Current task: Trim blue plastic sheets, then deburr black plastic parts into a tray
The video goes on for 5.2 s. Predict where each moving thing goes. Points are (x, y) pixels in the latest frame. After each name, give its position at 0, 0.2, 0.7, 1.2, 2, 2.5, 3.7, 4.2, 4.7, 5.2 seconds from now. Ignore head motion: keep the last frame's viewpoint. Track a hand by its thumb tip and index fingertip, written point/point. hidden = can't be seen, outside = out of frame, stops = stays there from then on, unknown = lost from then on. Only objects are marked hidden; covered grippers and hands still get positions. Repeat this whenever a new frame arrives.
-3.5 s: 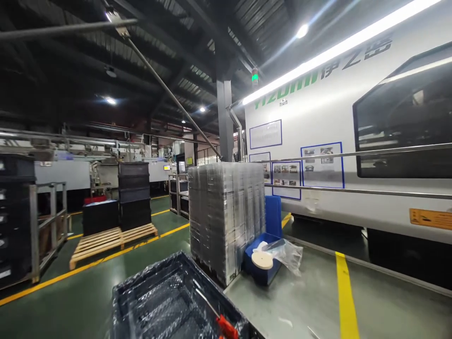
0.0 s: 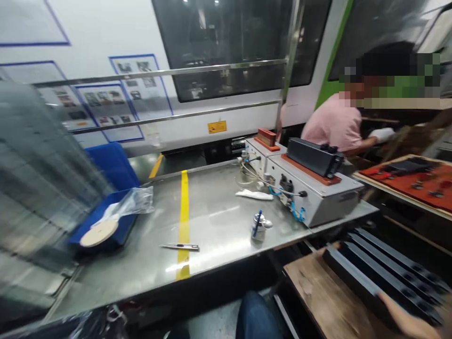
slim silver utility knife: (181, 247) (181, 247) (181, 247) (195, 259) outside outside outside outside outside outside

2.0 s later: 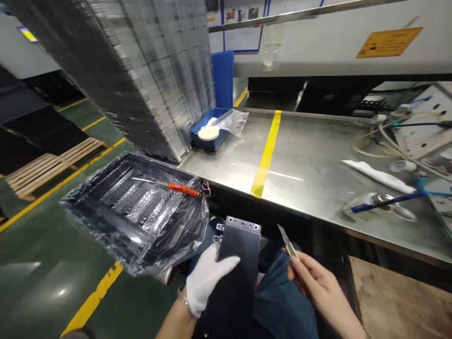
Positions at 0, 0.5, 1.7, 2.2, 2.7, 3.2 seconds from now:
black plastic housing: (235, 278) hidden hidden (224, 250) (217, 248) (211, 248)
slim silver utility knife: (290, 249) (287, 253) (285, 247) (262, 310) (263, 287) (258, 313)
right hand: (291, 258)/(278, 258) (291, 265)/(278, 270) (288, 263)/(283, 250) (270, 303)/(269, 319) (272, 299)/(269, 310) (266, 312)/(256, 312)

